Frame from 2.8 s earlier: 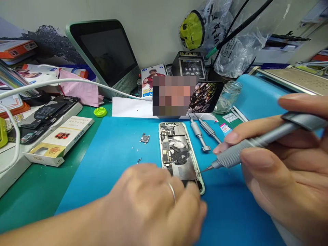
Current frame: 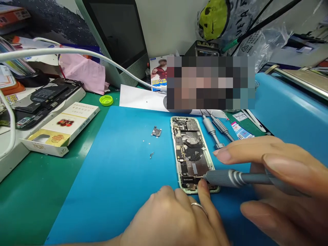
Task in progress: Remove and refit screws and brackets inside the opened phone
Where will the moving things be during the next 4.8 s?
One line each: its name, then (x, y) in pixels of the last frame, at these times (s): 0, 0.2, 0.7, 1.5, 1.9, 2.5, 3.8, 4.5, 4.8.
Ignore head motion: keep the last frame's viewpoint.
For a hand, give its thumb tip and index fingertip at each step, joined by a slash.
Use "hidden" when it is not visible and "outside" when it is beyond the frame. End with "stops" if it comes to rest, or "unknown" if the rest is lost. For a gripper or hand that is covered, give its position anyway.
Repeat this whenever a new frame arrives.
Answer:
grey precision screwdriver: (251, 179) (252, 179) (247, 181) (243, 179) (241, 180) (243, 184) (246, 193) outside outside
left hand: (200, 205)/(206, 193) (224, 221)/(196, 200) (221, 219)/(198, 219) (216, 219)/(199, 205) (219, 220)/(199, 203) unknown

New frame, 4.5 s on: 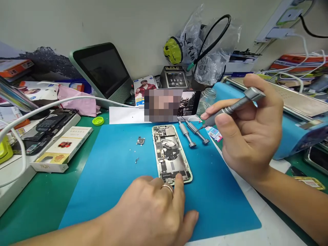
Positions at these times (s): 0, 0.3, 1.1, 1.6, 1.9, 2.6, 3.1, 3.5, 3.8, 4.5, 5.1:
grey precision screwdriver: (231, 109) (218, 116) (243, 98) (257, 98) (268, 98) (198, 165) (197, 164) (200, 171) (200, 171) (201, 172) (190, 178)
small metal shield bracket: (140, 141) (140, 141) hidden hidden hidden (164, 148) (169, 153) (170, 153) (171, 154) (171, 156) (165, 165)
left hand: (194, 204)/(184, 176) outside/(209, 225) (148, 143)/(138, 137) (143, 143)/(138, 133) (147, 137)/(141, 130) (170, 149)/(167, 139) (166, 152)/(170, 144) (168, 152)/(170, 142) (168, 152)/(171, 143) (168, 153)/(171, 144) (154, 145)/(162, 140)
right hand: (218, 114)/(239, 78) (203, 128)/(227, 85) (219, 114)/(260, 63) (232, 113)/(278, 58) (242, 111)/(275, 70) (178, 160)/(174, 148) (176, 160)/(170, 146) (177, 158)/(170, 151) (177, 157)/(168, 151) (176, 157)/(166, 151) (171, 167)/(163, 167)

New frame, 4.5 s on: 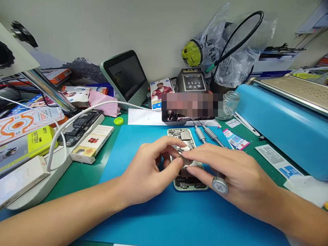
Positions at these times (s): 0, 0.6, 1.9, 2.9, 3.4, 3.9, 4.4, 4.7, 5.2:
grey precision screwdriver: (219, 183) (207, 187) (196, 173) (200, 175) (233, 155) (275, 137) outside (325, 169) (241, 150)
small metal shield bracket: (186, 161) (178, 170) hidden hidden hidden hidden hidden hidden hidden
left hand: (183, 159)/(187, 150) (170, 149)/(178, 145) (170, 151)/(177, 148) (170, 151)/(178, 148) (173, 153)/(180, 151) (173, 156)/(181, 156) (179, 162)/(183, 162) (176, 162)/(184, 165) (188, 167)/(183, 164)
right hand: (192, 164)/(182, 157) (186, 173)/(178, 172) (178, 171)/(177, 176) (183, 168)/(173, 163) (211, 144)/(207, 145) (250, 122)/(228, 124) outside/(278, 134) (282, 153)/(275, 148) (226, 152)/(224, 141)

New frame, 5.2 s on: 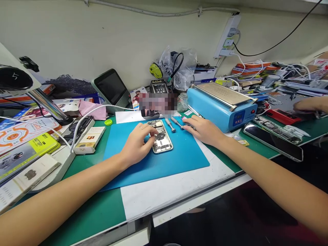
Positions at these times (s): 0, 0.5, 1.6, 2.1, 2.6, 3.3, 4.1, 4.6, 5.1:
left hand: (159, 135)/(157, 136) (152, 127)/(150, 125) (162, 147)/(159, 142) (162, 148)/(159, 144) (161, 148)/(158, 144) (170, 161)/(164, 153) (166, 158)/(163, 151) stops
right hand: (183, 128)/(182, 122) (182, 131)/(181, 124) (185, 129)/(183, 124) (183, 132)/(181, 127) (208, 210)/(190, 161) (197, 191)/(188, 181) (157, 224)/(153, 209) unknown

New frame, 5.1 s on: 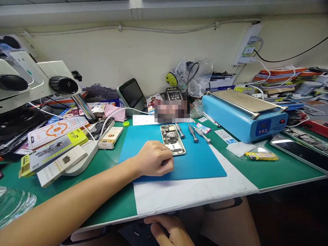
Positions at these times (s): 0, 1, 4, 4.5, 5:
left hand: (177, 163)/(173, 156) (180, 164)/(164, 165) (180, 184)/(177, 173) (155, 191)/(152, 178) unknown

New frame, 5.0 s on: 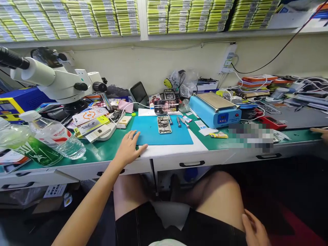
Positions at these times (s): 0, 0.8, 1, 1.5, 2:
right hand: (241, 211)/(242, 212) (213, 162)/(209, 156) (186, 130)/(183, 126) (171, 125)/(169, 121) (171, 125)/(170, 122)

